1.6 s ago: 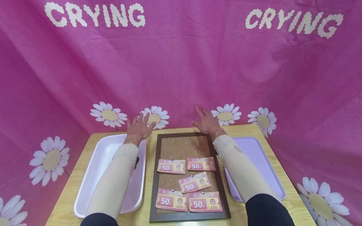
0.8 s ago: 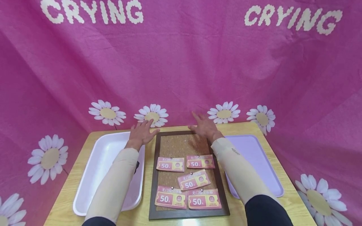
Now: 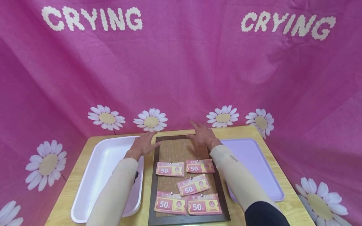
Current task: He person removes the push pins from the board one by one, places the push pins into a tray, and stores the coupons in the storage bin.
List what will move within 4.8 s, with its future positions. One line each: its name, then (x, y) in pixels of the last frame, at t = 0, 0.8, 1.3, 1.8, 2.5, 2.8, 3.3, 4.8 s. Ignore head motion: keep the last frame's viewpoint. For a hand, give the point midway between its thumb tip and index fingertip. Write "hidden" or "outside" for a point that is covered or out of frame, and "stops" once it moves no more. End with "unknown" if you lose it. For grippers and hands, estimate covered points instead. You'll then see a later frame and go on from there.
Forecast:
left hand: (162, 136) (167, 149) (168, 153) (169, 156) (169, 159) (169, 160) (170, 161) (170, 163)
right hand: (190, 127) (189, 133) (187, 137) (185, 140) (184, 147) (183, 149) (182, 154) (176, 159)

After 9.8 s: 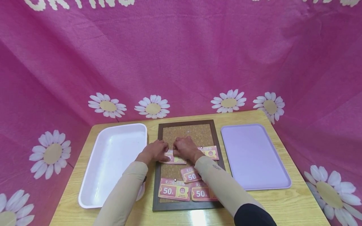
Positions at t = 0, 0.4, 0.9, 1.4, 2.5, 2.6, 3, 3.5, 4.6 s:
pink and yellow coupon: (173, 158) (173, 158) (173, 158) (173, 158) (173, 155) (174, 155) (174, 155) (176, 151) (167, 143)
small metal push pin: (174, 150) (174, 150) (174, 149) (174, 147) (177, 146) (177, 146) (179, 145) (182, 140) (188, 136)
left hand: (171, 154) (171, 154) (171, 154) (171, 153) (171, 150) (171, 150) (173, 149) (174, 146) (165, 139)
right hand: (177, 149) (177, 149) (177, 149) (177, 147) (180, 144) (181, 144) (183, 143) (185, 139) (191, 136)

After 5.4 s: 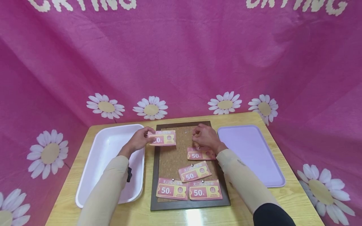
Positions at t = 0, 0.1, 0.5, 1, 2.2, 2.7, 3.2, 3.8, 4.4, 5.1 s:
pink and yellow coupon: (162, 138) (161, 137) (156, 135) (151, 136) (145, 141) (141, 141) (138, 143) (134, 145) (132, 147) (130, 150)
small metal push pin: (193, 136) (194, 136) (199, 135) (202, 135) (208, 138) (211, 139) (213, 139) (216, 139) (220, 140) (222, 141)
left hand: (159, 135) (158, 134) (153, 133) (148, 134) (141, 137) (138, 139) (136, 140) (134, 143) (132, 145) (130, 148)
right hand: (196, 135) (197, 135) (202, 134) (205, 134) (211, 138) (214, 138) (216, 138) (219, 137) (224, 138) (225, 140)

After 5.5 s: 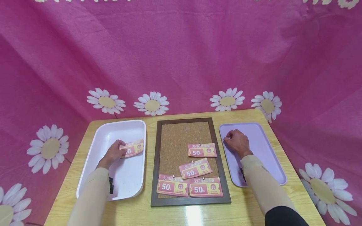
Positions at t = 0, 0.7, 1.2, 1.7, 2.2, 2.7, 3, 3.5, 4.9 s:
left hand: (130, 146) (131, 146) (131, 144) (133, 139) (137, 138) (142, 136) (145, 135) (151, 134) (170, 135)
right hand: (227, 137) (228, 137) (228, 136) (226, 135) (225, 134) (224, 135) (223, 135) (222, 134) (210, 137)

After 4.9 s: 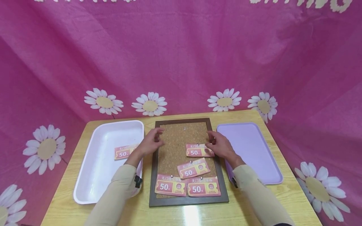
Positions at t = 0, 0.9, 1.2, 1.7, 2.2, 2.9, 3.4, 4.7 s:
left hand: (168, 135) (178, 139) (181, 141) (186, 142) (190, 146) (193, 147) stops
right hand: (208, 137) (202, 140) (202, 140) (201, 142) stops

